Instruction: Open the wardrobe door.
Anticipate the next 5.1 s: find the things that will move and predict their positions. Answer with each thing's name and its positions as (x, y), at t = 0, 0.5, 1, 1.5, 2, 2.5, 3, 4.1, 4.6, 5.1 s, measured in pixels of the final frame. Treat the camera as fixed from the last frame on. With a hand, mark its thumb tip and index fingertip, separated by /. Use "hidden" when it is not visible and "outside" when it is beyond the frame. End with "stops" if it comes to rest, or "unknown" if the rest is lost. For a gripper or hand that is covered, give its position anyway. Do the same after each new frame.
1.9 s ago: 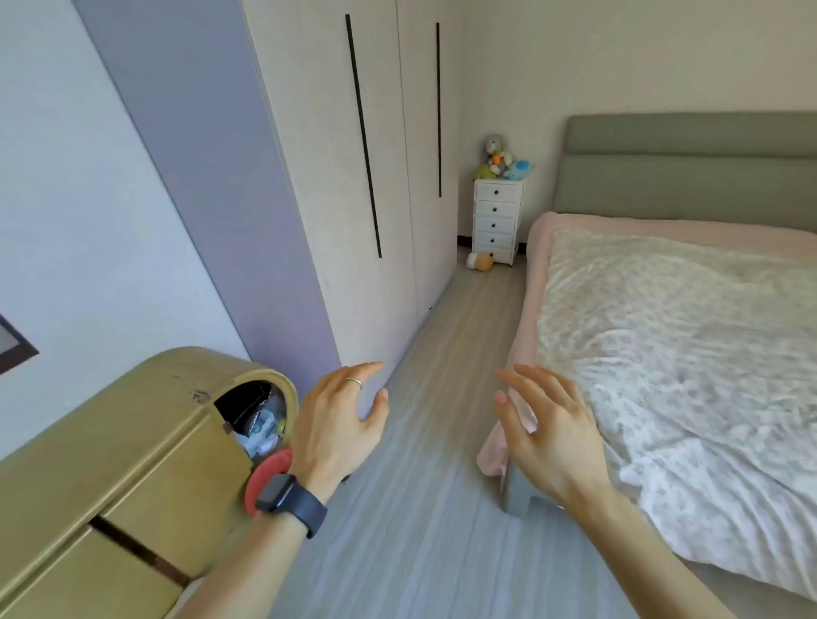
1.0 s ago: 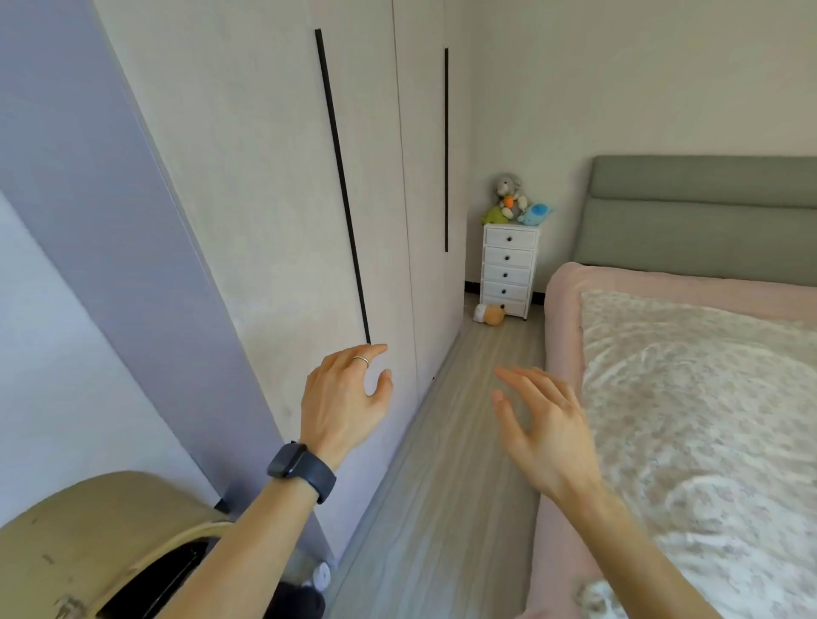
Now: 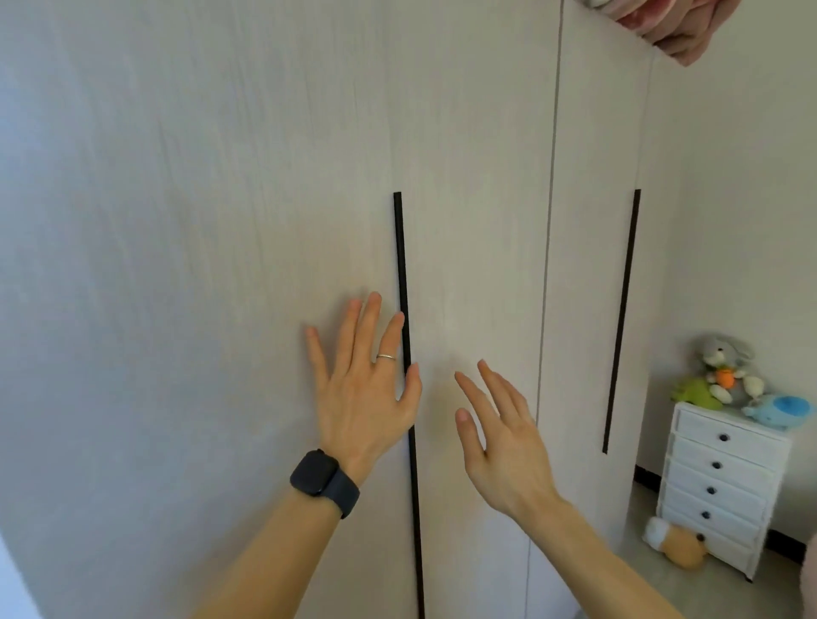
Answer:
wardrobe door with black handle: (211, 345) (178, 292) (235, 333) (290, 401) (308, 556) outside outside (223, 535) stops
plain wardrobe door without handle: (472, 325) (472, 325) (472, 325) (472, 325) (472, 325) (472, 325) (472, 325) (472, 325) (501, 286) (545, 332)
left hand: (409, 363)/(390, 314) (400, 342)/(382, 286) (421, 345)/(397, 288) (464, 394)/(433, 326) (550, 574)/(510, 464) unknown
right hand: (466, 412)/(461, 374) (409, 355)/(411, 309) (408, 351)/(413, 308) (478, 402)/(446, 357) outside/(485, 572) unknown

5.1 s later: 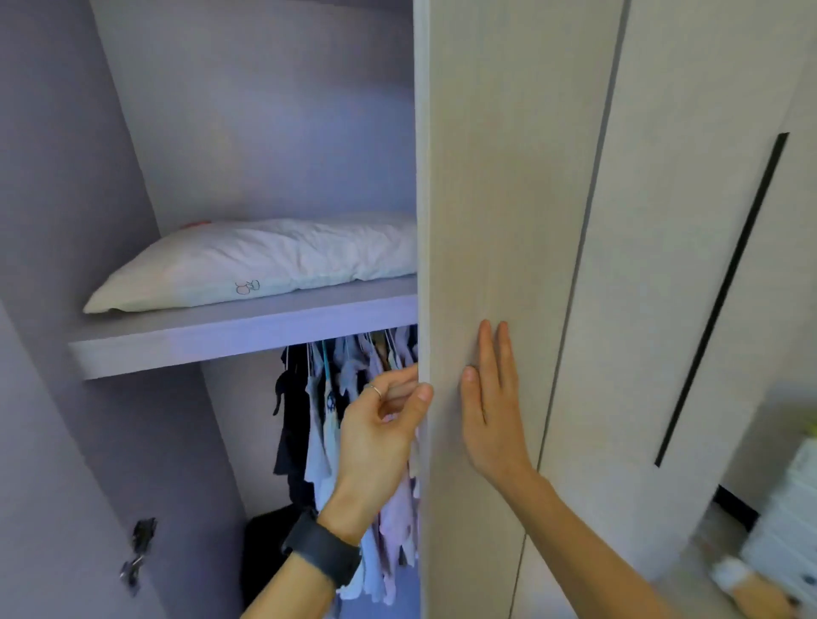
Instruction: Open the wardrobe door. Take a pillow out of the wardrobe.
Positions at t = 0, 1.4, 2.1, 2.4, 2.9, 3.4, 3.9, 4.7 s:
plain wardrobe door without handle: (498, 306) (683, 349) (569, 254) stops
pale pink pillow with strawberry patch: (300, 259) (300, 259) (300, 259) (300, 259) (300, 259) (349, 220) (398, 263) (287, 343)
left hand: (423, 392)/(423, 369) (720, 523)/(796, 451) (408, 483)/(407, 449) (336, 329)/(332, 297) (320, 275)/(307, 224) (297, 285)/(301, 258) (262, 306)/(277, 281) (259, 320)/(210, 295)
right hand: (470, 369)/(488, 324) (808, 549)/outside (468, 505)/(465, 485) (423, 332)/(419, 313) (427, 275)/(420, 218) (431, 279)/(426, 248) (409, 384)/(409, 340) (379, 296)/(410, 265)

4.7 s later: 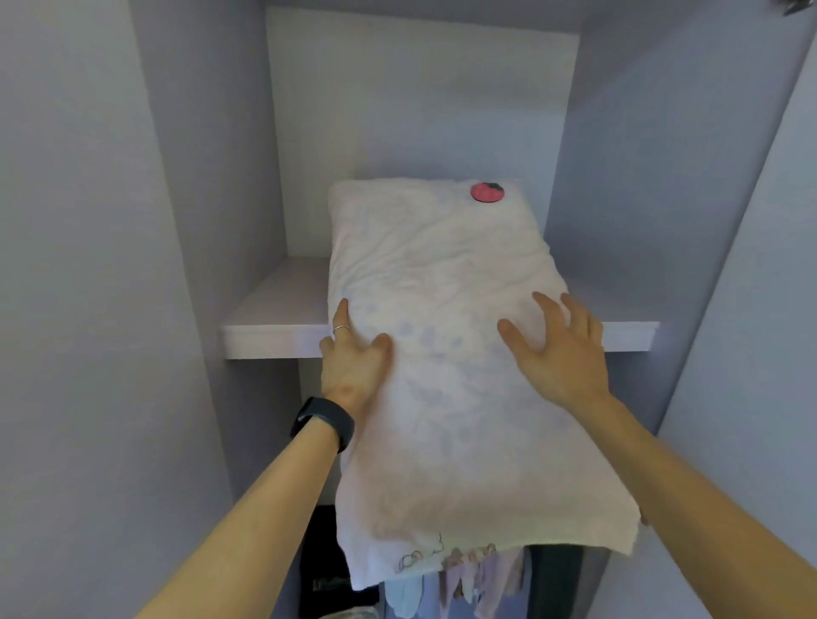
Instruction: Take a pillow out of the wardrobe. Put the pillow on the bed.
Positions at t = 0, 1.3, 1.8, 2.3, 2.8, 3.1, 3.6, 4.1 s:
pale pink pillow with strawberry patch: (453, 370) (448, 581) outside outside hidden hidden hidden hidden
left hand: (383, 329)/(341, 298) (385, 540)/(324, 505) outside unknown
right hand: (504, 323)/(536, 293) (504, 550)/(554, 490) outside outside unknown

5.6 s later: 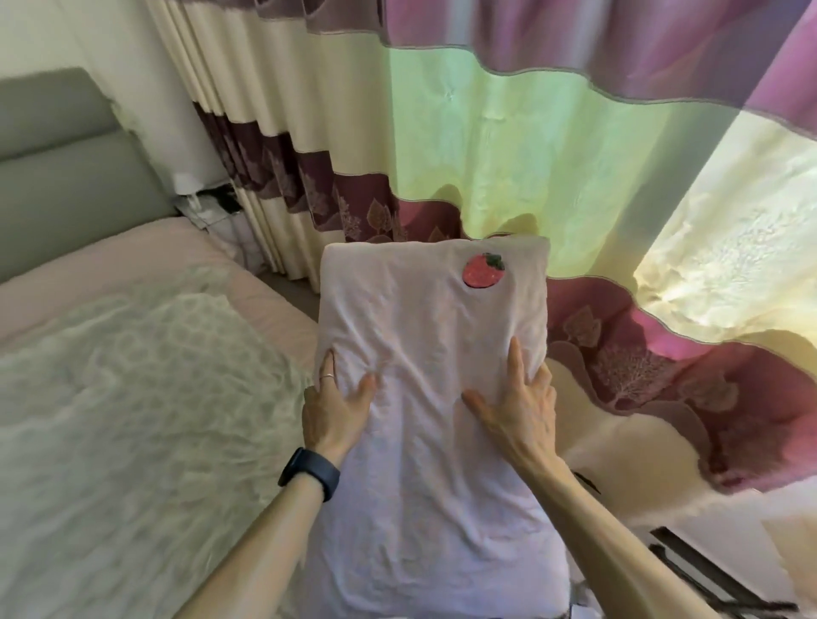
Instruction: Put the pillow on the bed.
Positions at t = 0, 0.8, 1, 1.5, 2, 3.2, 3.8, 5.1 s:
pale pink pillow with strawberry patch: (431, 421) (427, 274) (428, 271) (378, 238) (279, 210) (171, 187) (124, 195) (113, 255)
left hand: (372, 372)/(329, 349) (397, 268)/(344, 283) (397, 266)/(346, 285) (348, 225)/(297, 242) (246, 199)/(196, 216) (134, 180)/(104, 201) (99, 195)/(88, 220) (109, 252)/(92, 262)
right hand: (469, 390)/(520, 336) (432, 243)/(432, 200) (429, 240)/(424, 197) (376, 206)/(372, 168) (277, 181)/(275, 150) (156, 165)/(147, 150) (102, 181)/(82, 177) (109, 243)/(93, 245)

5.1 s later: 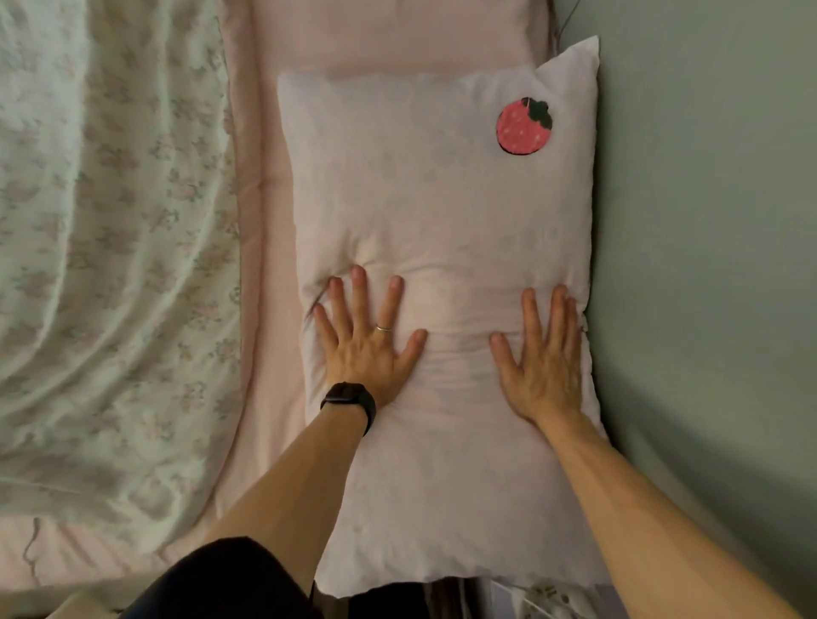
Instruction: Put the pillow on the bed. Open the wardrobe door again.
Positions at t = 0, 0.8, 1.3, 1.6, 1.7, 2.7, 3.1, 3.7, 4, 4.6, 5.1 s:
pale pink pillow with strawberry patch: (447, 325) (456, 347) stops
left hand: (420, 328)/(388, 277) (435, 503)/(407, 407) (324, 536)/(330, 453) outside outside unknown
right hand: (498, 337)/(531, 293) (469, 488)/(536, 415) (468, 557)/(509, 483) outside unknown

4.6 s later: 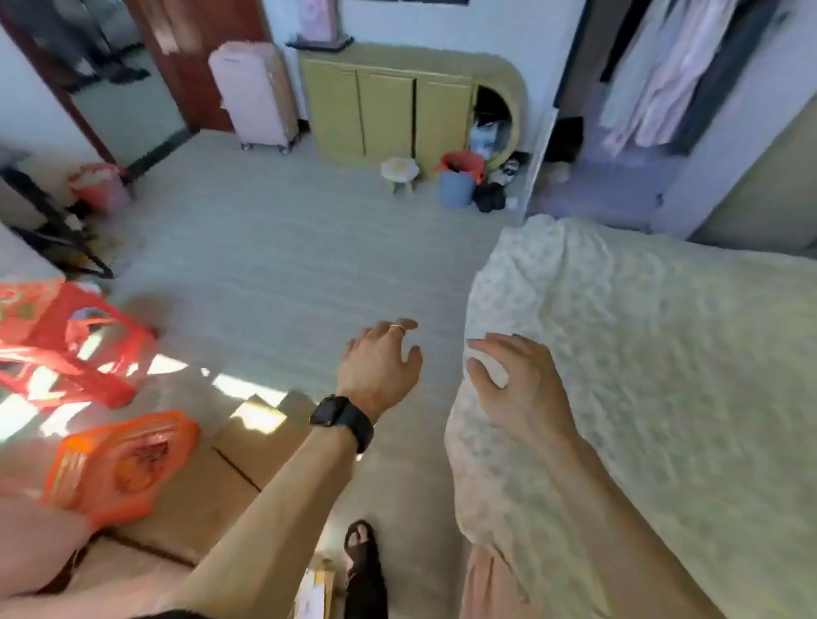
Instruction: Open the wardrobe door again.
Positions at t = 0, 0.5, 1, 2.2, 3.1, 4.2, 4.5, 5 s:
left hand: (415, 345)/(411, 320) (447, 153)/(452, 140) (497, 39)/(501, 32) (634, 45)/(647, 45) outside outside outside outside
right hand: (477, 362)/(474, 347) (529, 180)/(531, 170) (569, 64)/(575, 59) (649, 56)/(654, 64) outside outside outside outside

